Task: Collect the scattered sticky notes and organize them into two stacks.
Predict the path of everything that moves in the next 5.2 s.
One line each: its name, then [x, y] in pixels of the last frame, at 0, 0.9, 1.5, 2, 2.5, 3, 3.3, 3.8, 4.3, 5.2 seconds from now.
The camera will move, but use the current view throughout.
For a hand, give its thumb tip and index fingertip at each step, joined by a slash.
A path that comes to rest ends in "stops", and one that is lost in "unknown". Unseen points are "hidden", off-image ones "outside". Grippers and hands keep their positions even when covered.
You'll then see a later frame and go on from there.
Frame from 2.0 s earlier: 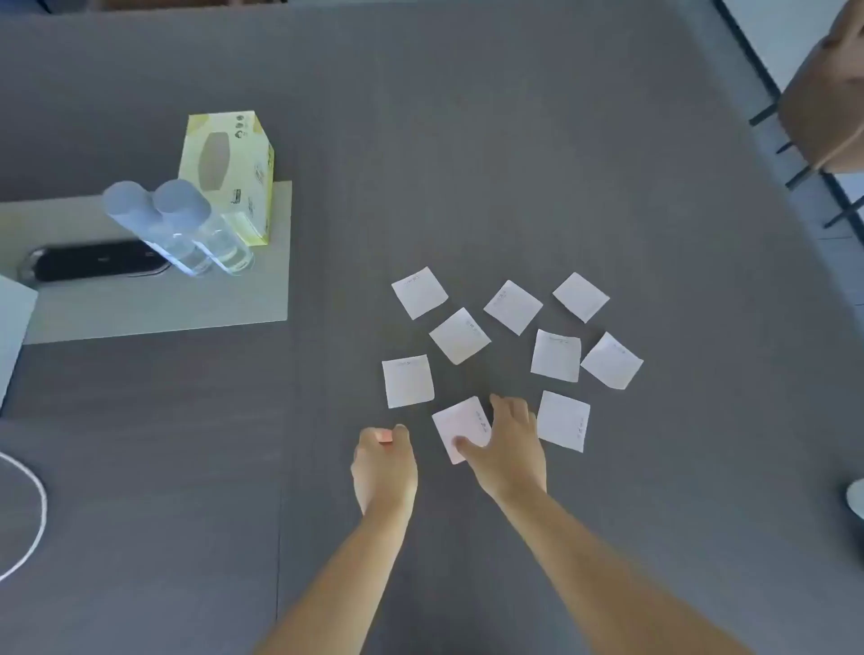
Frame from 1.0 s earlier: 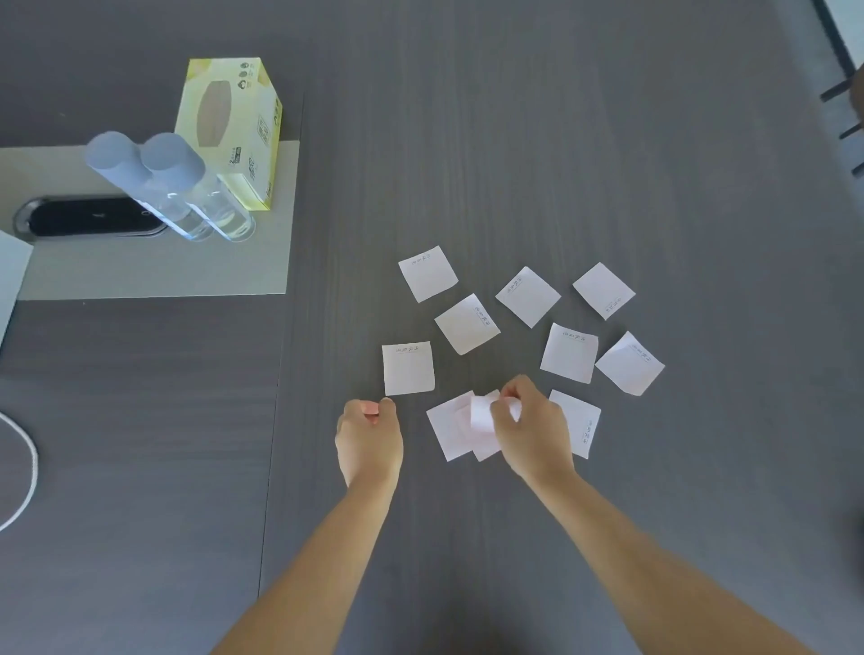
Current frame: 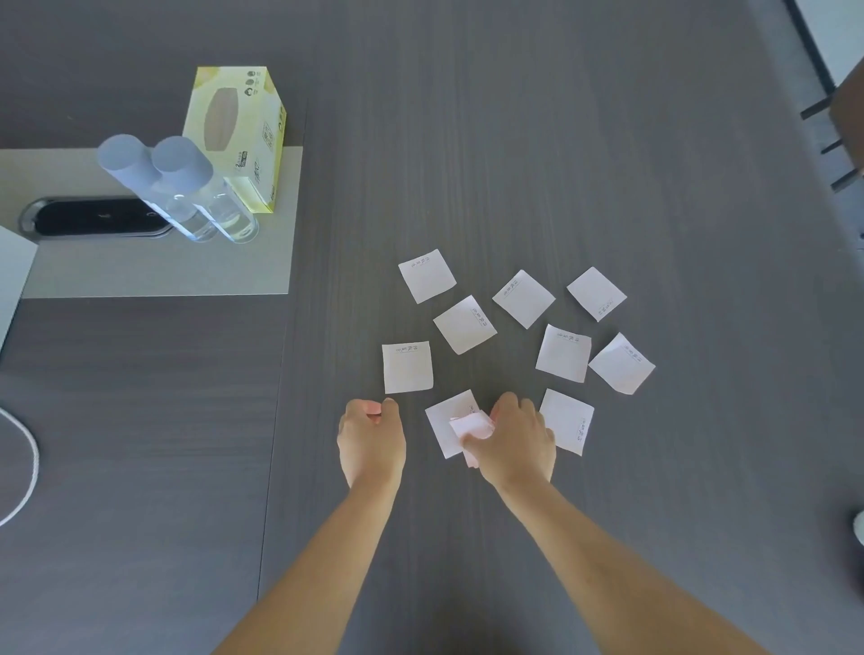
stack of pink sticky notes: [475, 432] [447, 439] [495, 453] [629, 474] [660, 484] [661, 483] [655, 463] [640, 366] [627, 361] [564, 354]
pink sticky note: [408, 367] [408, 367] [416, 365] [551, 425] [585, 427] [572, 423] [574, 427] [561, 422] [484, 380] [478, 324]
left hand: [381, 402]/[382, 409] [367, 395]/[365, 403] [418, 373]/[391, 365] [542, 412]/[545, 413] [566, 414]/[571, 420] [566, 434]/[568, 400] [567, 428]/[569, 402] [551, 404]/[539, 410] [472, 367]/[476, 371] [466, 329]/[461, 315]
right hand: [474, 436]/[493, 419] [442, 430]/[475, 419] [501, 456]/[506, 429] [626, 474]/[628, 463] [661, 486]/[656, 473] [663, 488]/[657, 479] [663, 467]/[654, 455] [640, 359]/[645, 376] [620, 366]/[627, 371] [575, 362]/[584, 355]

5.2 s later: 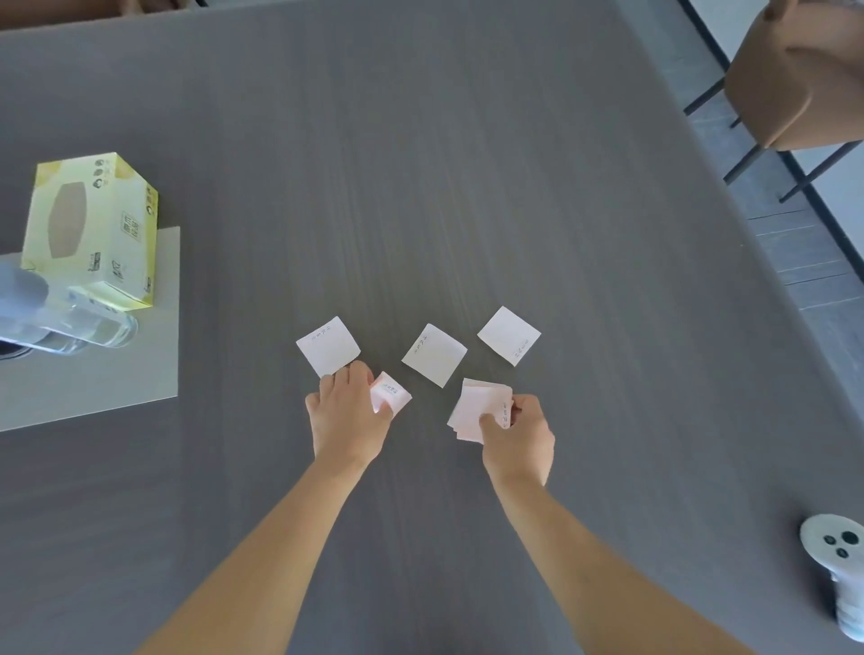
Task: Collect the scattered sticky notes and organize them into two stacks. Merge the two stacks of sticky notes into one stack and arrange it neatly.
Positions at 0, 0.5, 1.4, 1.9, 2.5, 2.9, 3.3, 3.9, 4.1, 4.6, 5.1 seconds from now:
stack of pink sticky notes: [482, 411] [478, 408] [439, 361] [430, 373] [483, 406] [535, 419] [566, 428] [545, 389] [500, 377] [422, 373] [413, 373]
pink sticky note: [386, 396] [379, 397] [328, 390] [326, 347] [338, 338] [454, 343] [517, 344] [493, 357] hidden hidden hidden
pink sticky note: [435, 354] [435, 354] [435, 354] [413, 371] [461, 395] [508, 408] [538, 413] hidden hidden hidden hidden
left hand: [375, 402]/[367, 388] [359, 397]/[358, 406] [315, 400]/[319, 395] [335, 350]/[292, 362] [326, 337]/[326, 324] [430, 335]/[438, 337] [497, 329]/[536, 307] [471, 344]/[482, 353] [464, 365]/[489, 357] [396, 377]/[407, 375] [400, 385]/[411, 366]
right hand: [494, 418]/[502, 408] [488, 418]/[508, 401] [435, 366]/[446, 330] [437, 371]/[436, 344] [486, 398]/[487, 377] [532, 417]/[528, 403] [565, 422]/[562, 414] [549, 384]/[545, 370] [510, 370]/[512, 363] [449, 359]/[429, 355] [435, 345]/[418, 358]

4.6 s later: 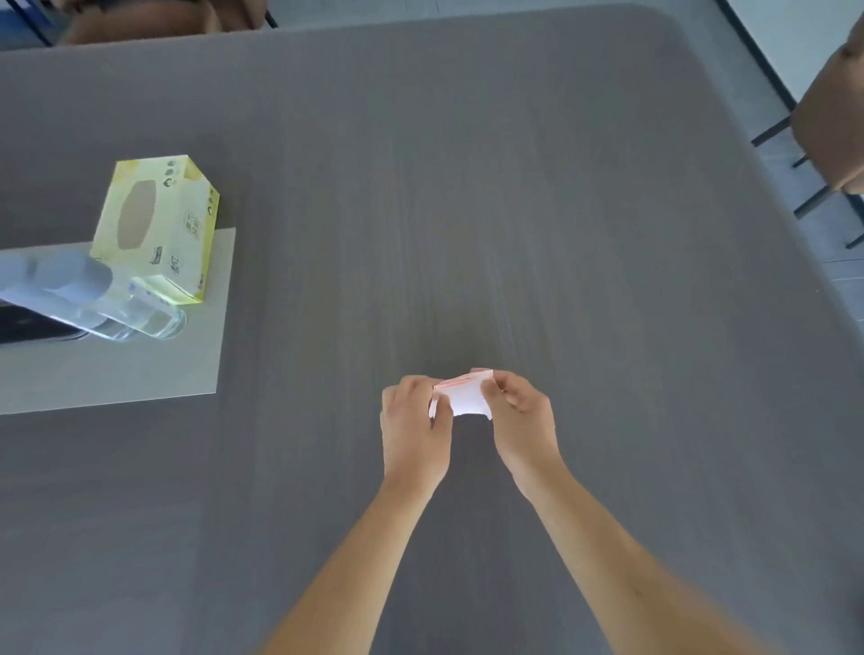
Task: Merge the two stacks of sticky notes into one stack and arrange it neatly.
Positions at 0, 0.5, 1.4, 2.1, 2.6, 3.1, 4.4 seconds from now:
stack of pink sticky notes: [462, 396] [452, 394] [454, 390] [451, 373] [451, 373] [446, 367] [428, 375]
left hand: [434, 397]/[445, 396] [437, 405]/[450, 386] [427, 372]/[453, 386] [423, 375]/[452, 374] [429, 362]/[448, 367] [427, 372]/[447, 363] [397, 389]/[414, 384]
right hand: [491, 384]/[471, 377] [478, 367]/[459, 379] [474, 392]/[460, 381] [475, 371]/[462, 365] [469, 356]/[458, 356] [472, 363]/[459, 359] [456, 377]/[446, 369]

